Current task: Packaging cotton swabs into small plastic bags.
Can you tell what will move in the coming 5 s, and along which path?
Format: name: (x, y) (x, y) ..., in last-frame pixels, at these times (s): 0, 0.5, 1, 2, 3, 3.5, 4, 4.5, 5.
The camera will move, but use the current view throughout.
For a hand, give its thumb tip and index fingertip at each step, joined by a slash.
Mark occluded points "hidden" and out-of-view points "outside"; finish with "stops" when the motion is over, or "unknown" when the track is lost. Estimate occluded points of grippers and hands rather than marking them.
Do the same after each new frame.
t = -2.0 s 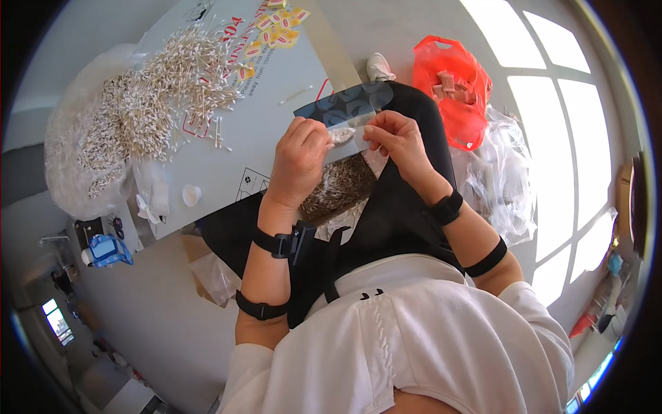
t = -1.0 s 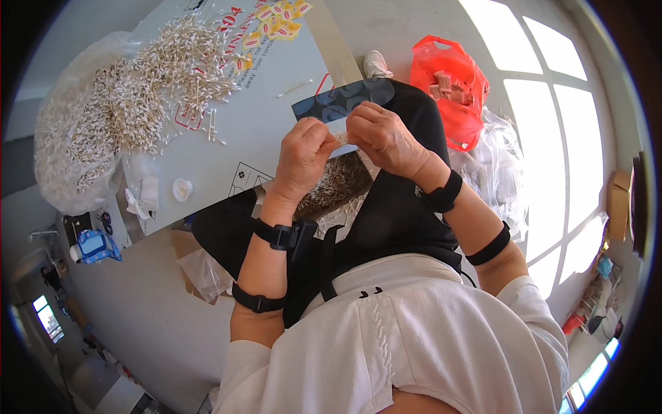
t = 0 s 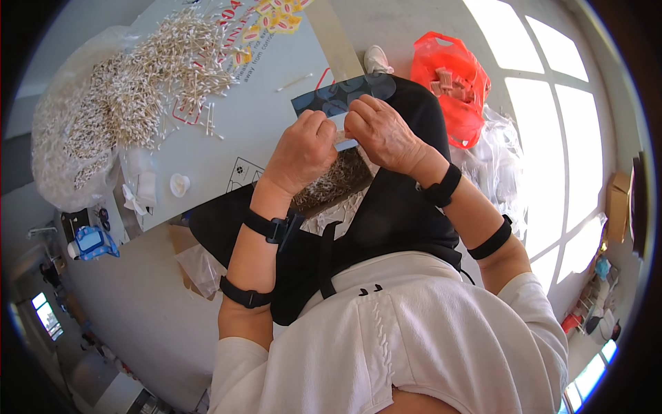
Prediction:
left hand: (325, 139)/(328, 136) (327, 140)/(322, 136) (330, 136)/(324, 135) (336, 135)/(332, 132) (334, 134)/(329, 134) (326, 134)/(329, 128) (324, 126)/(323, 120) (335, 130)/(325, 124) (332, 127)/(323, 130)
right hand: (352, 134)/(355, 128) (356, 131)/(357, 126) (358, 132)/(359, 127) (360, 126)/(361, 127) (353, 130)/(353, 126) (346, 128)/(348, 121) (342, 123)/(345, 117) (338, 126)/(342, 120) (343, 129)/(344, 119)

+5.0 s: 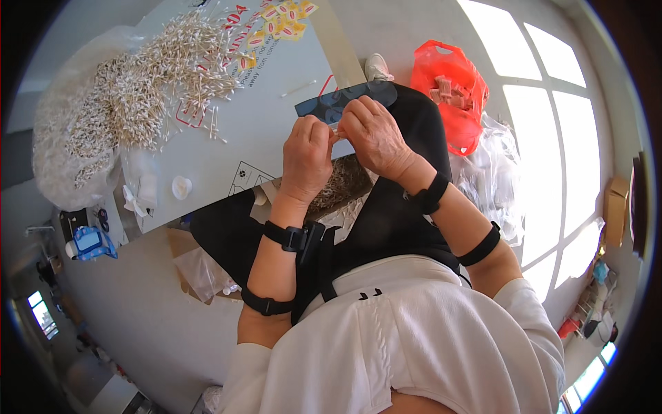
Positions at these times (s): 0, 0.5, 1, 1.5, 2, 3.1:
left hand: (335, 134)/(326, 136) (321, 134)/(321, 132) (319, 134)/(319, 132) (323, 129)/(324, 125) stops
right hand: (345, 136)/(347, 127) (345, 132)/(346, 125) (347, 126)/(348, 122) (342, 128)/(342, 121) (339, 125)/(342, 120) (357, 124)/(356, 119)

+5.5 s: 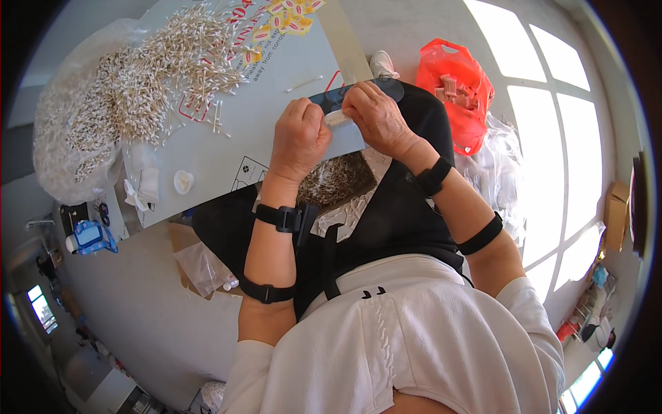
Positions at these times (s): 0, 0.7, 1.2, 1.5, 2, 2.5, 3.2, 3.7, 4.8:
small clear bag of cotton swabs with yellow label: (335, 118) (343, 118) (321, 118) (322, 123) (328, 135) hidden hidden (323, 127) (322, 172)
left hand: (316, 121)/(319, 116) (324, 119)/(323, 116) (312, 139)/(310, 136) (314, 115)/(296, 117) (350, 85)/(334, 55) (356, 96)/(339, 64) (351, 109)/(335, 77) (308, 119)/(293, 111) (344, 184)/(326, 160)
right hand: (349, 111)/(353, 108) (361, 115)/(358, 106) (348, 141)/(347, 137) (350, 141)/(350, 139) (349, 151)/(350, 145) (350, 156)/(351, 152) (356, 153)/(359, 153) (334, 130)/(346, 125) (339, 175)/(334, 157)

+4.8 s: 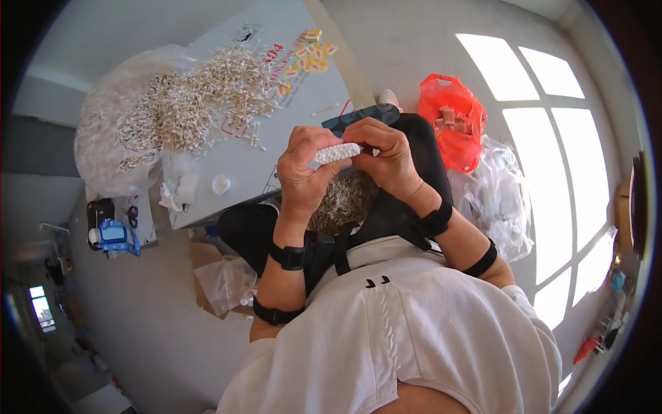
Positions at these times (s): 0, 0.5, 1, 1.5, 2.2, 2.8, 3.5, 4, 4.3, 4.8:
small clear bag of cotton swabs with yellow label: (337, 154) (342, 162) (342, 165) (340, 179) (342, 177) (342, 175) (343, 174) (343, 174) stops
left hand: (353, 163)/(340, 142) (354, 175)/(341, 153) (355, 176)/(341, 156) (354, 186)/(338, 170) unknown
right hand: (350, 160)/(346, 144) (355, 167)/(349, 151) (353, 173)/(347, 151) (358, 185)/(349, 164) (357, 180)/(349, 162) (357, 178)/(350, 159) (354, 179)/(349, 162) (357, 178)/(349, 161) (356, 177)/(350, 161) (351, 177)/(350, 157)

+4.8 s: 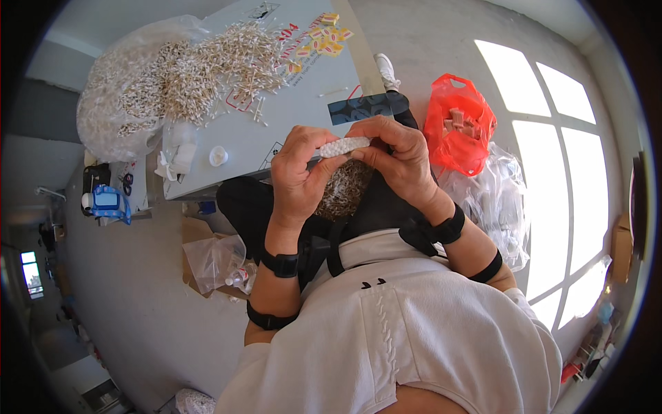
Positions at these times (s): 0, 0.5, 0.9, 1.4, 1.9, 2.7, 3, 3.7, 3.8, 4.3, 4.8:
small clear bag of cotton swabs with yellow label: (344, 147) (352, 147) (343, 152) (346, 156) (349, 152) (350, 158) (353, 168) (354, 170) (354, 170) (353, 164) (352, 154)
left hand: (344, 158)/(334, 140) (336, 153)/(335, 125) (353, 166)/(346, 139) (353, 168)/(342, 147) (347, 165)/(336, 149) (336, 149)/(327, 149) (340, 152)/(332, 151) (330, 161)/(330, 159) (326, 162)/(327, 160) (336, 159)/(341, 156) (292, 155)/(293, 151)
right hand: (352, 156)/(352, 135) (356, 136)/(352, 130) (361, 154)/(351, 127) (356, 166)/(353, 145) (354, 166)/(353, 142) (354, 161)/(355, 141) (358, 155)/(365, 149) (371, 152)/(376, 147) (383, 149)/(385, 142) (361, 154)/(364, 150) (369, 142)/(371, 139)

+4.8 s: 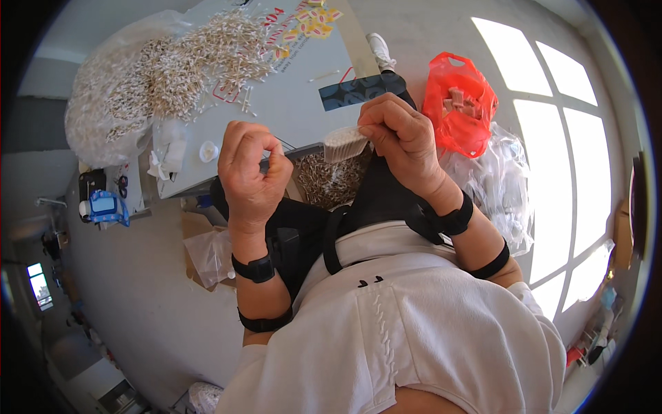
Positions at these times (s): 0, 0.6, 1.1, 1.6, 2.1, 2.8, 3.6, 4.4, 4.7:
small clear bag of cotton swabs with yellow label: (344, 144) (341, 120) (337, 122) (338, 122) (338, 122) (340, 120) (334, 118) (317, 116) (317, 116)
left hand: (279, 150)/(278, 146) (334, 123)/(331, 119) (332, 119)/(332, 116) (332, 118)/(335, 115) (334, 116)/(337, 117) (331, 119)/(336, 116) (335, 126)/(330, 110) (326, 124)/(316, 107) (322, 124)/(314, 107)
right hand: (362, 130)/(364, 127) (351, 116)/(351, 113) (341, 121)/(347, 118) (341, 119)/(347, 118) (343, 118)/(349, 119) (346, 116)/(347, 116) (344, 125)/(340, 112) (336, 120)/(332, 114) (336, 126)/(333, 122)

